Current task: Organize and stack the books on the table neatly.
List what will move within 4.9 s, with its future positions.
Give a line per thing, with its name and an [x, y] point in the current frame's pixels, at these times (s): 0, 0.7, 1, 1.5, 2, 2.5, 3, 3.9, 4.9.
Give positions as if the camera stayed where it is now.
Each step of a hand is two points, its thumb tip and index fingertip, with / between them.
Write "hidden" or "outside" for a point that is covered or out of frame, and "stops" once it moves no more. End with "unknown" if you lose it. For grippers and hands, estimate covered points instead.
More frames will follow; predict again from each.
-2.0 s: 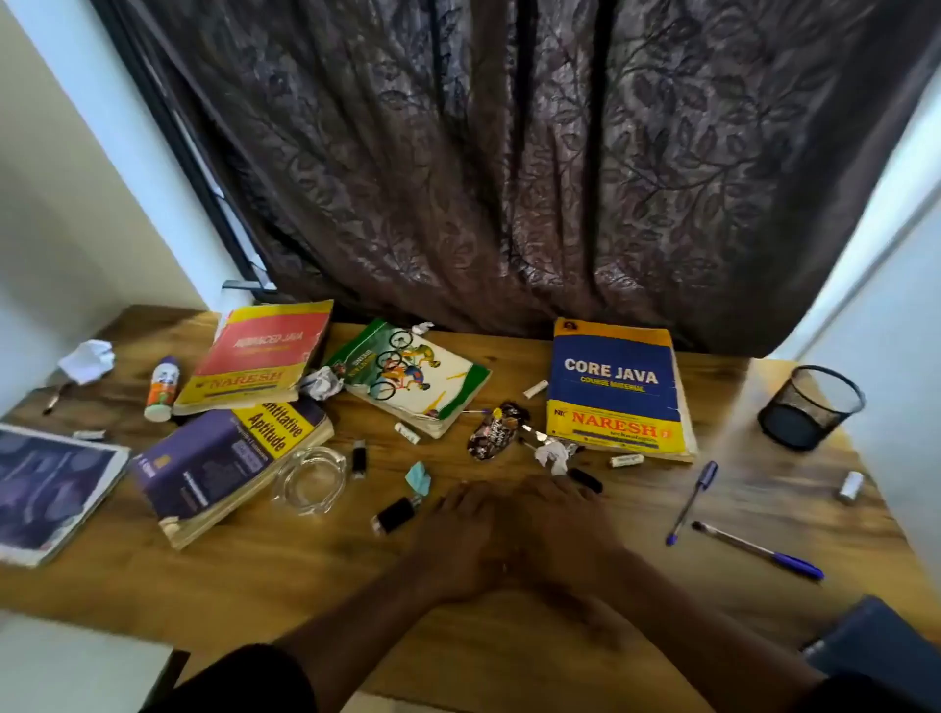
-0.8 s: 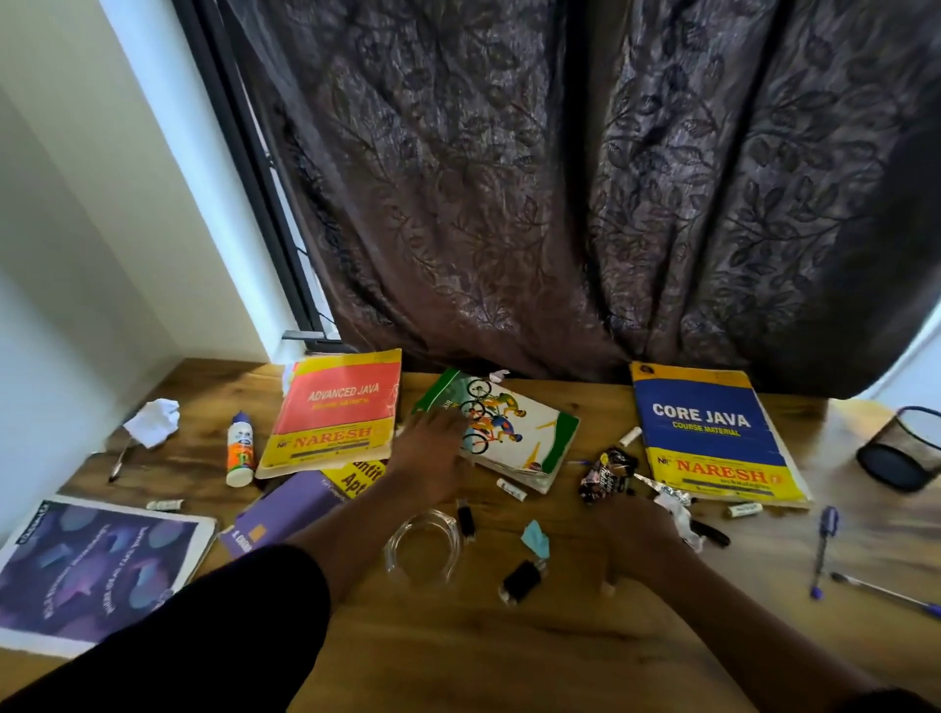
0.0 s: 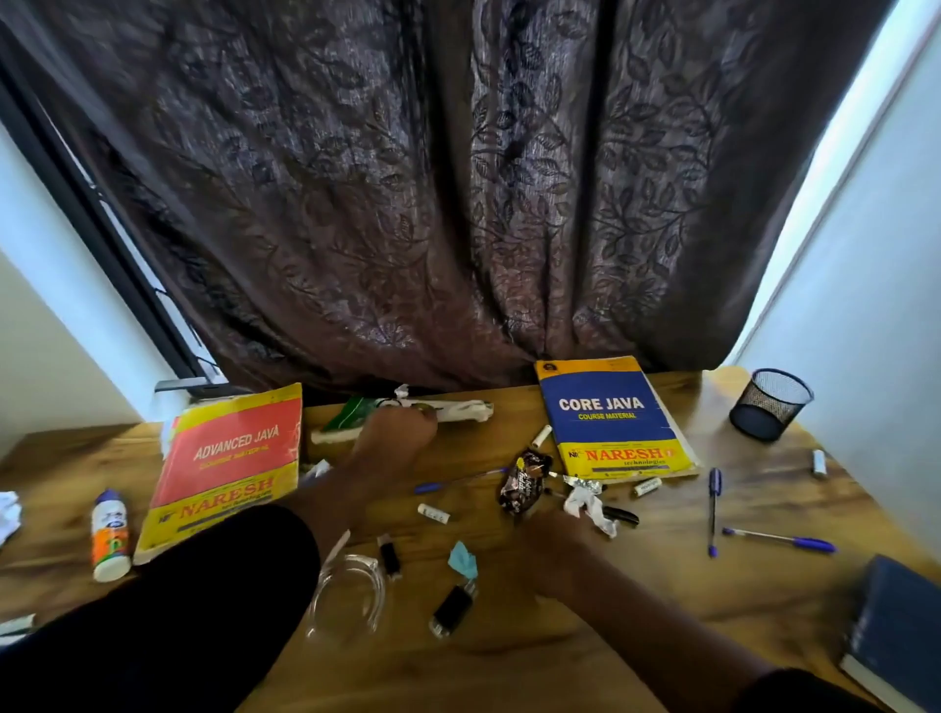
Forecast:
green mountain biking notebook: [404, 416] [507, 387] [551, 517] [606, 633] [624, 630] [568, 586] stops
purple patterned notebook with white border: [12, 635] [12, 635] [12, 635] [12, 635] [12, 635] [12, 635] outside outside [563, 603]
left hand: [390, 465]/[401, 437] [542, 325]/[522, 339] [508, 489]/[483, 480] [567, 606]/[534, 556] [440, 620]/[438, 609] outside outside outside [492, 605]/[487, 598]
right hand: [548, 558]/[541, 538] [537, 404]/[524, 365] [596, 523]/[583, 475] [632, 646]/[647, 550] [582, 678]/[559, 578] outside/[320, 660] outside/[159, 664] outside [580, 564]/[591, 533]

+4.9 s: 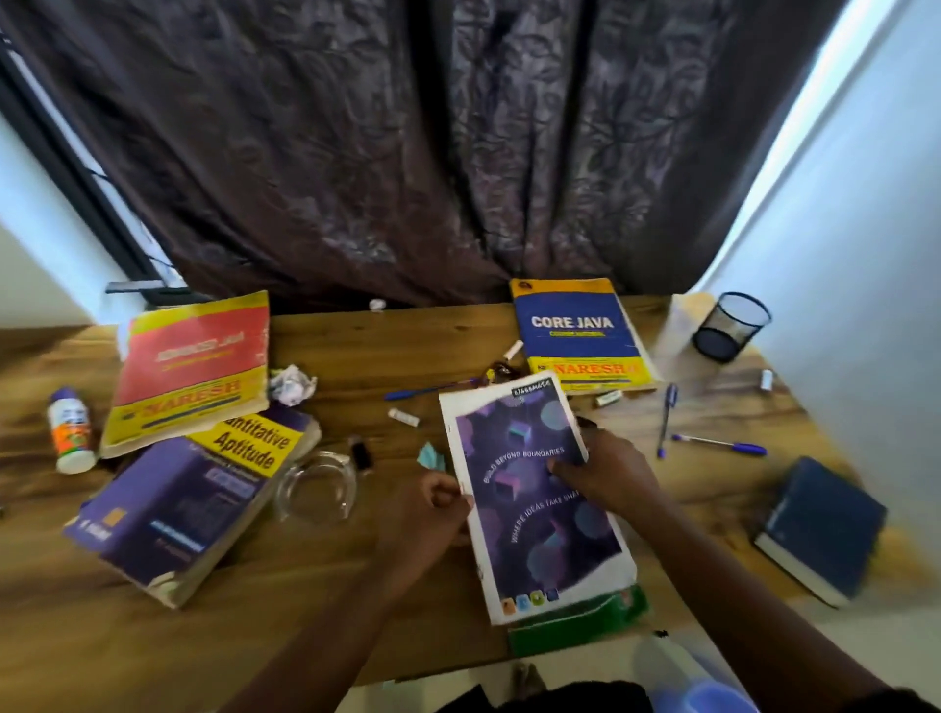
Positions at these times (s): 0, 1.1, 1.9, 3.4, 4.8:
purple patterned notebook with white border: [534, 497] [511, 507] [557, 479] [557, 479] [472, 498]
blue and yellow Core Java book: [579, 334] [579, 334] [570, 345] [614, 329] [611, 515]
left hand: [468, 499]/[464, 493] [451, 513]/[456, 506] [597, 359]/[583, 361] [616, 341]/[599, 328] [558, 563]/[532, 516]
right hand: [551, 466]/[564, 441] [530, 486]/[545, 462] [637, 359]/[652, 344] [684, 334]/[673, 339] [694, 509]/[693, 486]

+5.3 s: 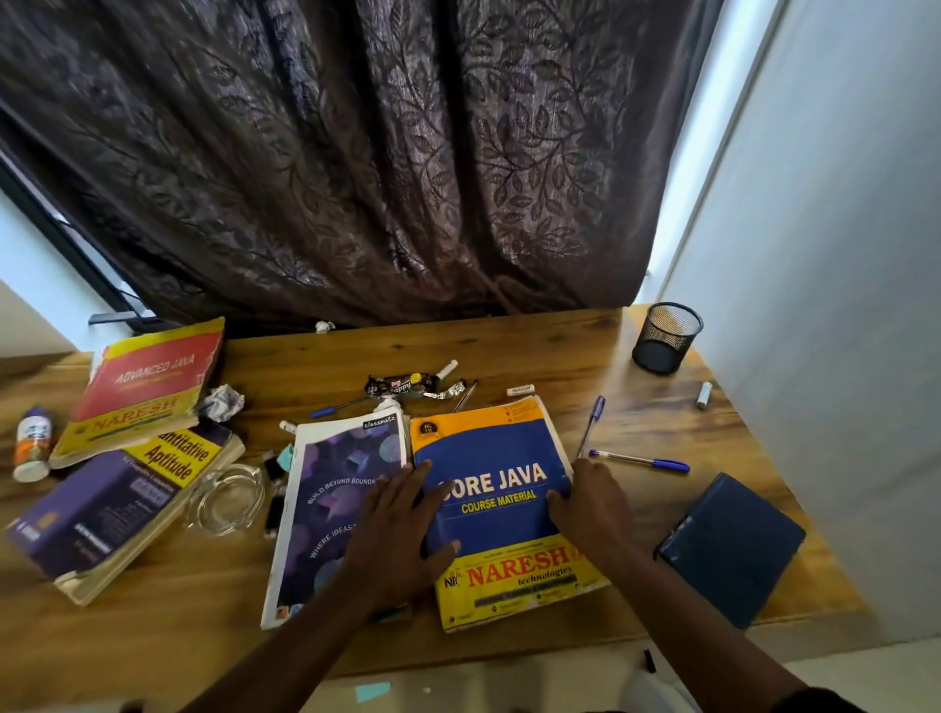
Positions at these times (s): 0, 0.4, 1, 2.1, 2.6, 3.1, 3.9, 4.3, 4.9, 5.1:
red and yellow Advanced Java book: [144, 388] [144, 388] [144, 388] [143, 389] [148, 380] [144, 318] [460, 419] [522, 489] [518, 494] [507, 485]
left hand: [460, 537]/[448, 473] [467, 551]/[461, 484] [356, 480]/[347, 441] [112, 409]/[100, 410] [77, 403]/[87, 401] [58, 333]/[106, 332] [389, 438]/[394, 428] [464, 522]/[457, 509] [304, 463]/[308, 449] [227, 473]/[213, 451]
right hand: [549, 491]/[567, 472] [496, 517]/[495, 465] [473, 511]/[480, 453] [285, 519]/[286, 455] [282, 525]/[279, 446] [275, 466]/[281, 423] [500, 406]/[483, 395] [552, 488]/[551, 454] [496, 451]/[507, 413] [375, 483]/[369, 440]

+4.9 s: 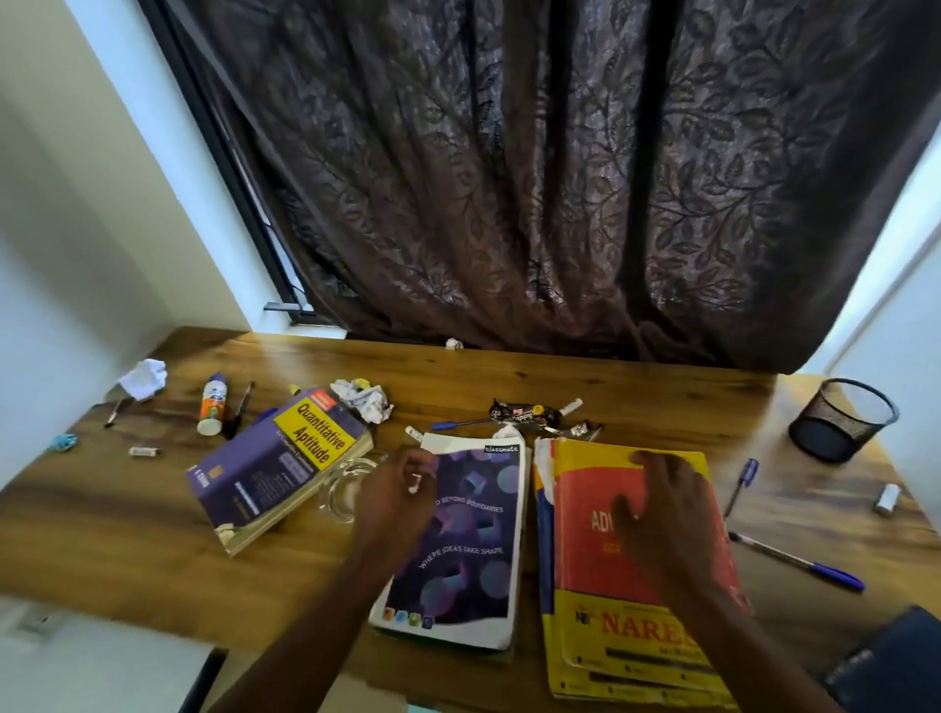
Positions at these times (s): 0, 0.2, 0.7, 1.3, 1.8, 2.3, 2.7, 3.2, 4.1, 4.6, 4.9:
purple Quantitative Aptitude book: [279, 463] [279, 463] [283, 467] [277, 465] [236, 402] [471, 419] [625, 541] [651, 577] stops
small dark blue book: [890, 665] [890, 665] [890, 665] [890, 665] [890, 665] [890, 665] [890, 665] [890, 665] outside [799, 604] [637, 535]
left hand: [428, 472]/[434, 459] [359, 464]/[349, 440] [259, 473]/[233, 460] [255, 450]/[232, 435] [221, 378]/[222, 364] [429, 419]/[429, 413] [572, 541]/[557, 529] [685, 579]/[678, 539] outside/[902, 712] [769, 570]/[750, 576] [607, 512]/[595, 519]
right hand: [619, 504]/[636, 466] [490, 508]/[490, 463] [409, 524]/[427, 466] [401, 523]/[416, 459] [389, 503]/[417, 472] [506, 436]/[498, 422] [668, 550]/[656, 531] [801, 596]/[821, 569] outside [814, 589]/[852, 583] [658, 529]/[688, 524]

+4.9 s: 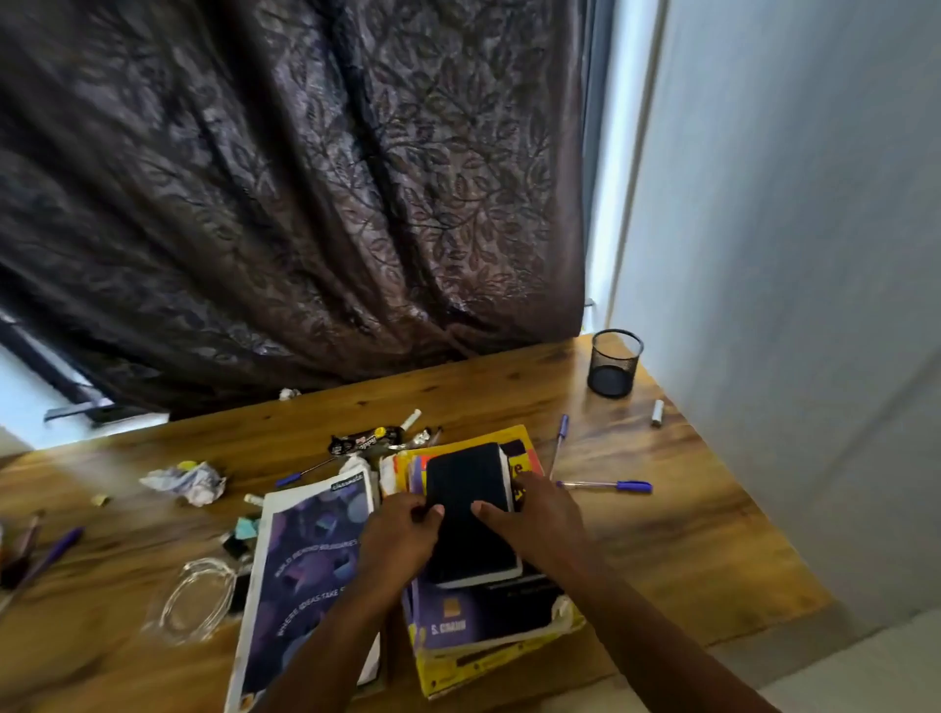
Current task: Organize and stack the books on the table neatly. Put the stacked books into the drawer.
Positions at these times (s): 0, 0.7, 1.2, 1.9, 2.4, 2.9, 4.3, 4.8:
small dark blue book: [470, 513] [456, 502] stops
wooden desk drawer: hidden hidden hidden [532, 685] [532, 685] [515, 688] outside outside
left hand: [440, 503]/[435, 513] [450, 520]/[409, 487] [453, 521]/[416, 487] [393, 667]/[401, 658] outside outside outside outside
right hand: [477, 501]/[507, 486] [469, 487]/[488, 475] [472, 488]/[493, 472] [486, 603]/[481, 578] outside outside/[572, 698] outside outside

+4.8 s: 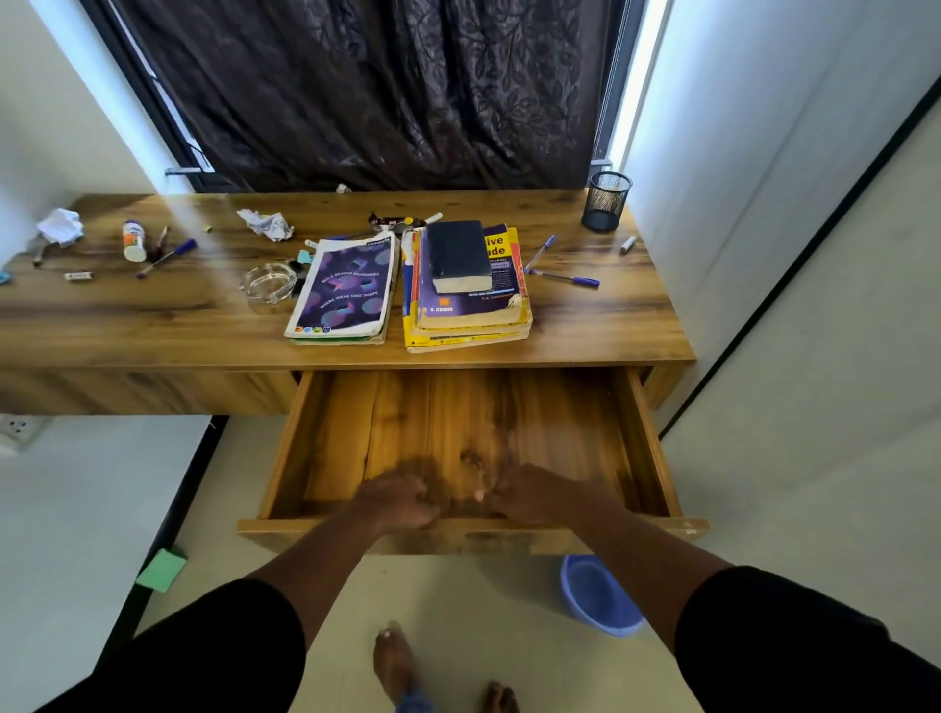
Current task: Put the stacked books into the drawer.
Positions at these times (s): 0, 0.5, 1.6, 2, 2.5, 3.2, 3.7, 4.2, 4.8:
blue and yellow Core Java book: [466, 343] [466, 343] [466, 343] [466, 343] [466, 343] [460, 348] [449, 380] [464, 456] [527, 598]
red and yellow Advanced Java book: [518, 272] [518, 272] [518, 272] [518, 272] [518, 272] [473, 363] [461, 392] [473, 457] [529, 588]
purple Quantitative Aptitude book: [468, 279] [468, 279] [468, 279] [468, 279] [468, 279] [467, 284] [456, 307] [474, 372] [534, 499]
small dark blue book: [459, 254] [459, 254] [459, 254] [459, 254] [459, 254] [461, 257] [448, 278] [471, 341] [522, 471]
wooden desk drawer: [470, 463] [471, 484] [475, 519] [472, 488] stops
left hand: [439, 506]/[424, 509] [438, 544]/[418, 557] [443, 553]/[423, 573] [415, 301]/[409, 313] [436, 238]/[420, 272] [445, 256]/[426, 269] [428, 283]/[410, 288] [449, 347]/[424, 342] [505, 495]/[482, 465]
right hand: [476, 493]/[494, 498] [476, 543]/[504, 557] [480, 555]/[491, 568] [494, 291]/[510, 297] [469, 257]/[506, 278] [466, 261]/[515, 272] [456, 288]/[494, 289] [484, 369]/[525, 362] [548, 517]/[583, 463]

